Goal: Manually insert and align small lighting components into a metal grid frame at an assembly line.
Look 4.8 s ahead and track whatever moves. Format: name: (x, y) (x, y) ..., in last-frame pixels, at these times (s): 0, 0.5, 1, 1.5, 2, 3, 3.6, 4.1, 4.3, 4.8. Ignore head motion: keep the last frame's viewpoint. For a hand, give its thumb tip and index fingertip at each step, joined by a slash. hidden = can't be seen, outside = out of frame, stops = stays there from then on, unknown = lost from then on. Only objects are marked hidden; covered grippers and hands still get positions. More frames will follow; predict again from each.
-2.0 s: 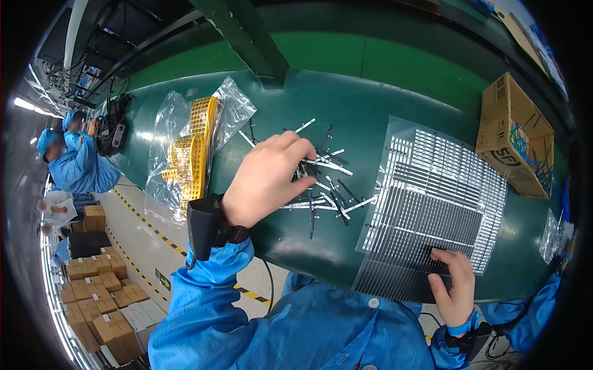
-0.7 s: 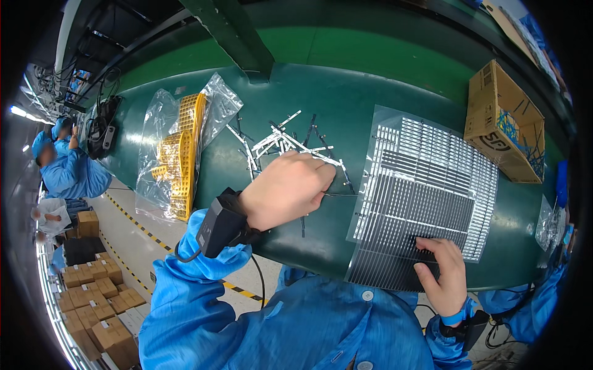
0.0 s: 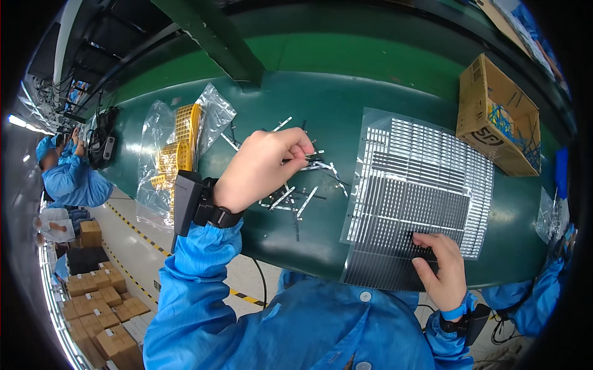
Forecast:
open SF cardboard box: (498, 117) (498, 117) (498, 117) (498, 117) (498, 117) (519, 197) (517, 203) stops
thin white LED strip: (313, 155) (302, 139) (326, 145) (408, 272) (411, 281) (407, 258) (415, 256) (431, 274) (432, 280) (427, 286)
left hand: (301, 162)/(303, 153) (293, 146)/(294, 137) (319, 150)/(315, 147) (391, 259)/(399, 260) (396, 283)/(404, 273) (399, 260)/(401, 255) (407, 259)/(412, 253) (416, 274)/(421, 268) (414, 281)/(419, 275) (410, 287)/(416, 278)
right hand: (417, 262)/(419, 239) (421, 261)/(425, 235) (445, 278)/(452, 251) (408, 288)/(410, 279) (417, 286)/(423, 284) (506, 235)/(518, 226) (556, 264)/(553, 229) (453, 286)/(462, 272) (438, 285)/(445, 277) (435, 288)/(439, 286)

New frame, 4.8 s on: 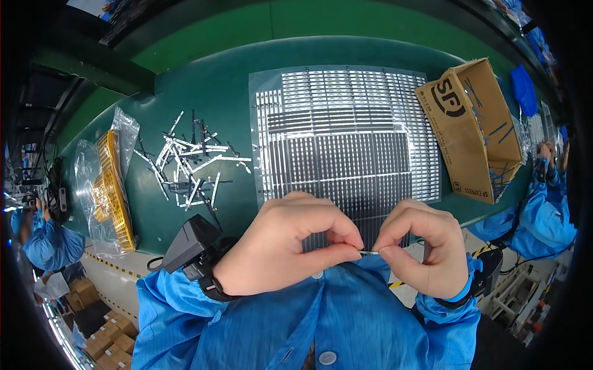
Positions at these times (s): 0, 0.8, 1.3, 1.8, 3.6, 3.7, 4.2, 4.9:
thin white LED strip: (368, 253) (348, 256) (330, 248) (325, 224) (324, 142) (319, 143) (310, 134) (309, 135)
blue backing film strip: hidden (356, 247) (513, 159) (529, 154) hidden hidden hidden hidden
left hand: (348, 256)/(350, 246) (336, 277)/(342, 269) (324, 252)/(325, 243) (316, 229)/(321, 218) (260, 147)/(274, 136) (261, 150)/(275, 137) (267, 154)/(277, 139) (265, 150)/(280, 138)
right hand: (381, 253)/(383, 250) (381, 240)/(385, 235) (522, 159)/(527, 160) (539, 158)/(534, 152) (334, 127)/(351, 138) stops

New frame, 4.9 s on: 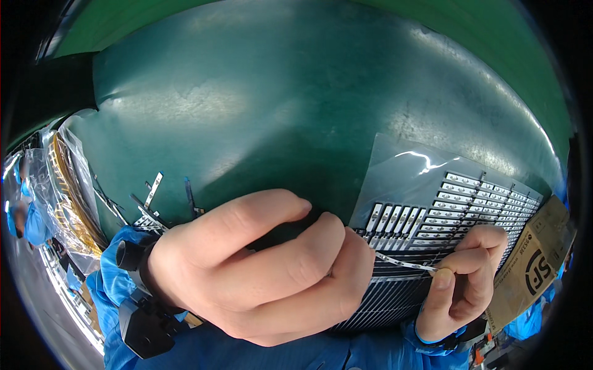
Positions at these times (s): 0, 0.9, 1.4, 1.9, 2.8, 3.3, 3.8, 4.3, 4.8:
thin white LED strip: (403, 263) (404, 253) (404, 252) (401, 251) (397, 250) (406, 249) (413, 249) (405, 275) (405, 275)
left hand: (320, 258)/(355, 253) (322, 255)/(360, 257) (320, 265)/(367, 260) (314, 266)/(372, 255) (312, 252)/(375, 254) (321, 239)/(383, 251) (324, 238)/(385, 248) (303, 246)/(368, 246) (262, 272)/(265, 273)
right hand: (436, 269)/(442, 273) (425, 266)/(440, 268) (426, 262)/(439, 261) (423, 261)/(436, 259) (419, 251)/(435, 251) (427, 248)/(438, 248) (430, 236)/(452, 245) (442, 216)/(464, 223) (463, 220)/(471, 225)

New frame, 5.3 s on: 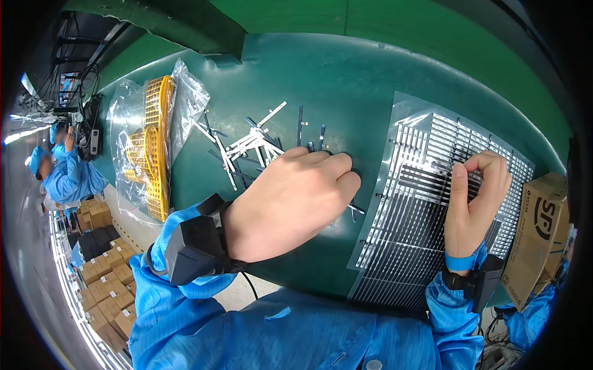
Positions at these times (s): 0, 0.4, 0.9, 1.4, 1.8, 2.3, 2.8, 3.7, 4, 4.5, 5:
thin white LED strip: hidden (398, 208) (405, 212) (402, 234) (392, 169) (367, 175) (366, 167) (377, 164) (376, 165) (376, 168) (391, 199)
blue backing film strip: hidden hidden hidden (415, 205) (522, 245) (546, 266) (555, 252) (554, 276) (549, 273) hidden hidden
left hand: (330, 200)/(336, 193) (363, 205)/(375, 198) (376, 205)/(393, 200) (384, 225)/(401, 225) (390, 186)/(388, 173) (361, 188)/(377, 172) (357, 177)/(390, 154) (355, 181)/(388, 144) (355, 183)/(388, 147) (355, 184)/(386, 149) (376, 192)/(413, 173)
right hand: (458, 167)/(470, 170) (425, 213)/(428, 201) (420, 223)/(422, 213) (425, 213)/(427, 201) (531, 259)/(536, 259) unknown

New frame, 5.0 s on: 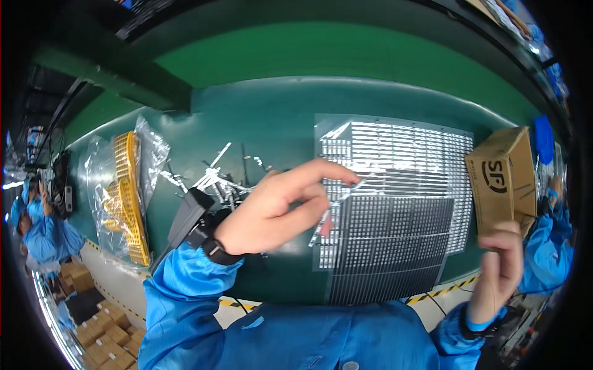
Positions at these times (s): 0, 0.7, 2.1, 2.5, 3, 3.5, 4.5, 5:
thin white LED strip: (334, 205) (352, 208) (385, 193) (383, 202) (372, 199) stops
left hand: (320, 203)/(347, 180) (310, 225)/(355, 194) (303, 194)/(320, 175) (313, 191)/(329, 186) (320, 194)/(334, 187) (320, 199)/(335, 189) stops
right hand: (485, 254)/(482, 244) (378, 204)/(384, 199) (402, 187)/(407, 190) (396, 187)/(402, 195) (392, 190)/(401, 199) (392, 188)/(401, 199) (389, 190)/(399, 198) (386, 196)/(396, 201)

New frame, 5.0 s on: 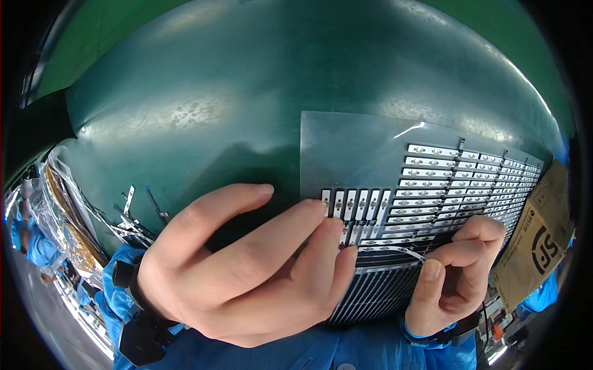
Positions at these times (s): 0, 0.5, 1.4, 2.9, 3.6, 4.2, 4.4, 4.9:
thin white LED strip: (392, 248) (390, 247) (382, 239) (388, 186) (388, 186) (388, 186) hidden hidden
thin white LED strip: hidden hidden hidden hidden (294, 264) (247, 301) (351, 369) (342, 342)
left hand: (306, 259)/(338, 256) (299, 260)/(341, 255) (320, 257)/(350, 254) (294, 251)/(288, 231) (278, 260)/(280, 257) (247, 302)/(247, 326) (293, 358)/outside outside
right hand: (421, 263)/(431, 264) (412, 256)/(429, 251) (417, 245)/(430, 247) (433, 188)/(461, 188) (432, 188)/(461, 183) (447, 244)/(471, 247) (362, 368)/(366, 361) (366, 342)/(377, 345)

